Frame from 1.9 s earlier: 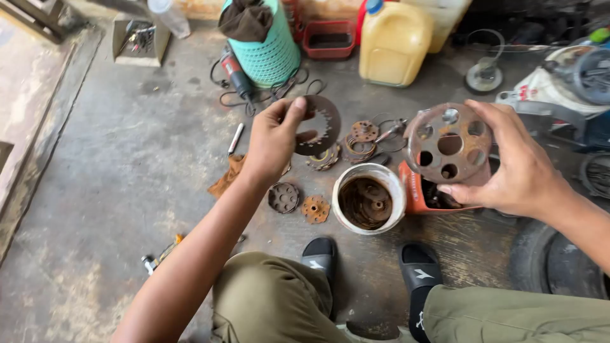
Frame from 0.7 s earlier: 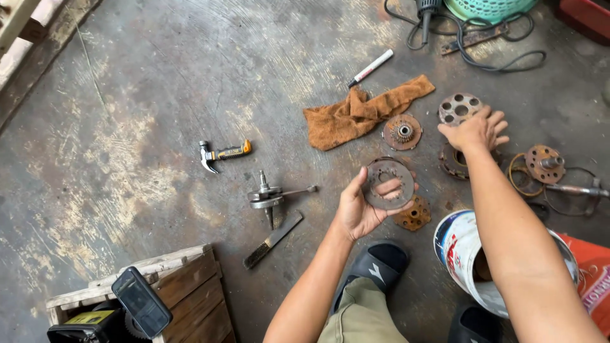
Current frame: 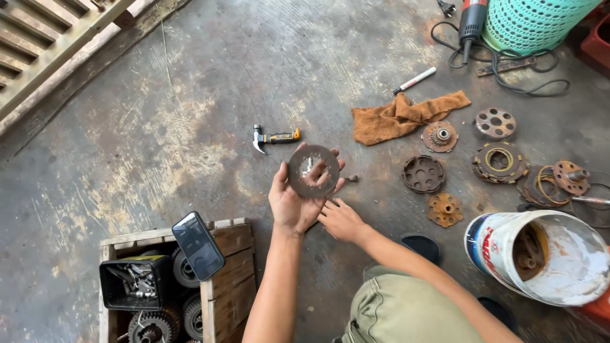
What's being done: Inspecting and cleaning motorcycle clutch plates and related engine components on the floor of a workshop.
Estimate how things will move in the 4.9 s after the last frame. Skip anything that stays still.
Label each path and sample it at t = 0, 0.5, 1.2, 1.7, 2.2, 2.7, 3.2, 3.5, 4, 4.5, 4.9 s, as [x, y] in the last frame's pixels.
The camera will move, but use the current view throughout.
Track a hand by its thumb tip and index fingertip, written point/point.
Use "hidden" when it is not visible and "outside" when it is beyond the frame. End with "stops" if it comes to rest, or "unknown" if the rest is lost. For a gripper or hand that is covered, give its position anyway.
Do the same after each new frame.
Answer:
toothed steel clutch plate ring: [314, 171] [299, 176] [373, 167] [415, 172] [418, 178] [427, 179] [429, 173] [412, 176] [418, 174] [414, 179] [423, 184]
flat metal file: [313, 226] [329, 226] [442, 157] [443, 154] [426, 169] [458, 162] [425, 170] [450, 160] [449, 167] [440, 174] [456, 157]
left hand: [282, 163]/[301, 142] [269, 170]/[291, 153] [344, 142]/[383, 138] [386, 143]/[424, 164] [395, 151]/[428, 162] [408, 157]/[442, 163] [412, 155]/[440, 145] [388, 158]/[426, 156] [404, 155]/[423, 149] [397, 160]/[406, 179] [411, 164]/[414, 185]
right hand: [325, 226]/[321, 216] [357, 216]/[353, 212] [447, 190]/[452, 160] [440, 194]/[450, 163] [424, 211]/[432, 179] [453, 205]/[464, 171] [428, 212]/[437, 179] [447, 205]/[458, 171] [447, 210]/[457, 176] [438, 215]/[450, 183] [449, 201]/[465, 171]

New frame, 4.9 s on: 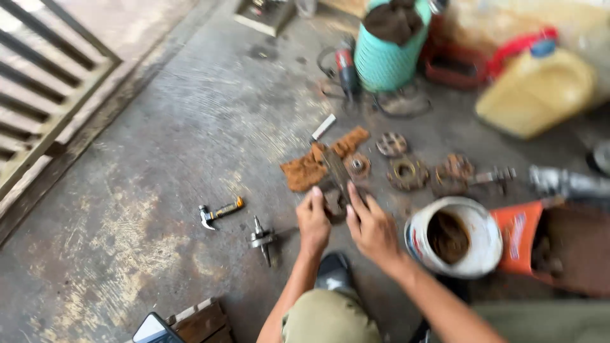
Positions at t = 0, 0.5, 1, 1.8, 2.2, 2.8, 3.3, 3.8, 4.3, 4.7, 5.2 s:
toothed steel clutch plate ring: [331, 204] [325, 198] [339, 171] [385, 209] [379, 221] [382, 224] [380, 225] [374, 223] [371, 224] [375, 226] [368, 220]
flat metal file: [339, 175] [331, 179] [360, 152] [397, 182] [394, 193] [386, 206] [393, 207] [400, 203] [397, 197] [391, 207] [395, 212]
left hand: [316, 191]/[326, 208] [306, 185]/[319, 202] [329, 149]/[340, 167] [344, 193]/[362, 199] [338, 213]/[360, 227] [351, 213]/[365, 222] [352, 217]/[365, 230] [345, 218]/[361, 232] [344, 220]/[359, 233] [349, 220]/[363, 231] [345, 219]/[355, 231]
right hand: [350, 211]/[350, 184] [341, 216]/[337, 188] [364, 194]/[369, 161] [420, 199]/[407, 170] [408, 201]/[414, 193] [395, 209]/[406, 199] [401, 208]/[414, 204] [406, 205]/[420, 198] [404, 202]/[418, 193] [395, 211]/[408, 205] [400, 213]/[414, 209]

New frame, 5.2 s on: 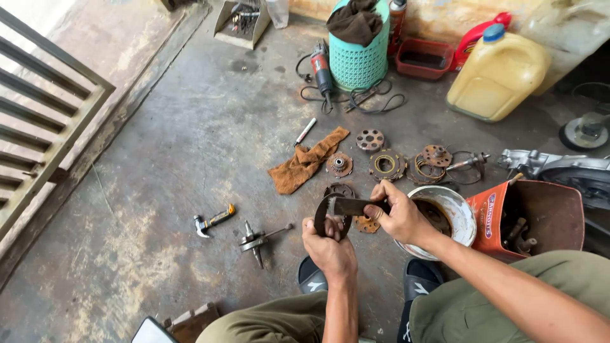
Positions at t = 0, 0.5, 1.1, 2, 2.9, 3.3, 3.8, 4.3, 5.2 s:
left hand: [311, 218]/[321, 229] [316, 214]/[328, 222] [309, 215]/[321, 225] [303, 214]/[318, 228] [295, 215]/[310, 226] [317, 215]/[331, 223] [296, 216]/[311, 227] [307, 217]/[318, 230] [304, 221]/[317, 231]

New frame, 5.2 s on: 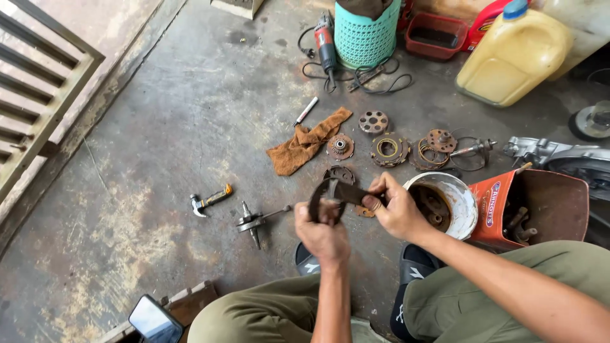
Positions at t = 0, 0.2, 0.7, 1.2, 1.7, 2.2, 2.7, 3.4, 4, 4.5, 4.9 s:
toothed steel clutch plate ring: [327, 203] [341, 205] [329, 202] [330, 202] [340, 205] [325, 202] [328, 202] [326, 201] [329, 203] [325, 203] [324, 200]
left hand: [304, 203]/[317, 214] [316, 200]/[329, 215] [304, 203]/[318, 214] [307, 202]/[321, 213] [317, 199]/[330, 210] [299, 203]/[313, 215] [306, 202]/[320, 212] [300, 202]/[316, 215] stops

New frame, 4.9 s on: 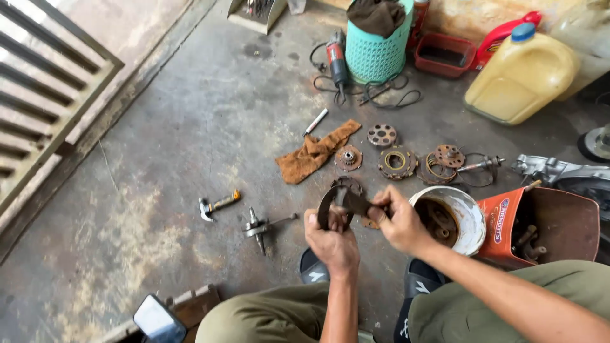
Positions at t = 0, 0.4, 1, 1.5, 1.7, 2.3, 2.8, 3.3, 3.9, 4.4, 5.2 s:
toothed steel clutch plate ring: [335, 209] [347, 211] [347, 213] [350, 213] [348, 211] [351, 217] [350, 218] [359, 209] [349, 215] [349, 217] [353, 220]
flat metal file: [363, 207] [370, 191] [369, 194] [367, 202] [371, 201] [368, 200] [366, 203] [375, 191] [356, 210] [357, 206] [361, 205]
left hand: [312, 212]/[324, 224] [322, 210]/[336, 224] [325, 211]/[337, 223] [329, 210]/[340, 221] [323, 208]/[332, 222] [321, 207]/[339, 218] [308, 210]/[341, 216] [352, 215]/[359, 213] [312, 213]/[341, 212] [304, 218]/[345, 210] [302, 217]/[344, 211]
right hand: [367, 210]/[378, 207] [374, 196]/[385, 194] [374, 196]/[385, 196] [370, 205]/[384, 202] [375, 204]/[389, 199] [373, 205]/[387, 199] [370, 208]/[384, 202] [380, 195]/[395, 194] [362, 214]/[376, 212] [362, 211]/[377, 208] [368, 208]/[380, 206]

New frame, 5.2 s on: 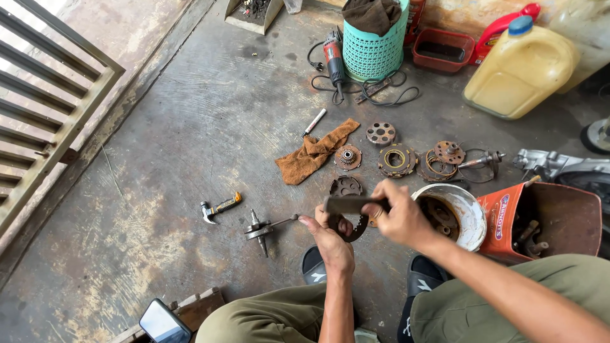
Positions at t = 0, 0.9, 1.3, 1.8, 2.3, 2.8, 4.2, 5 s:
flat metal file: [356, 205] [369, 194] [365, 202] [363, 203] [362, 207] [360, 209] [371, 196] [373, 193]
right hand: [363, 207]/[376, 205] [376, 200]/[392, 192] [372, 203]/[388, 197] [368, 204]/[383, 195] [369, 208]/[383, 200] [365, 211]/[380, 202] [376, 200]/[391, 189] [378, 190]/[390, 189]

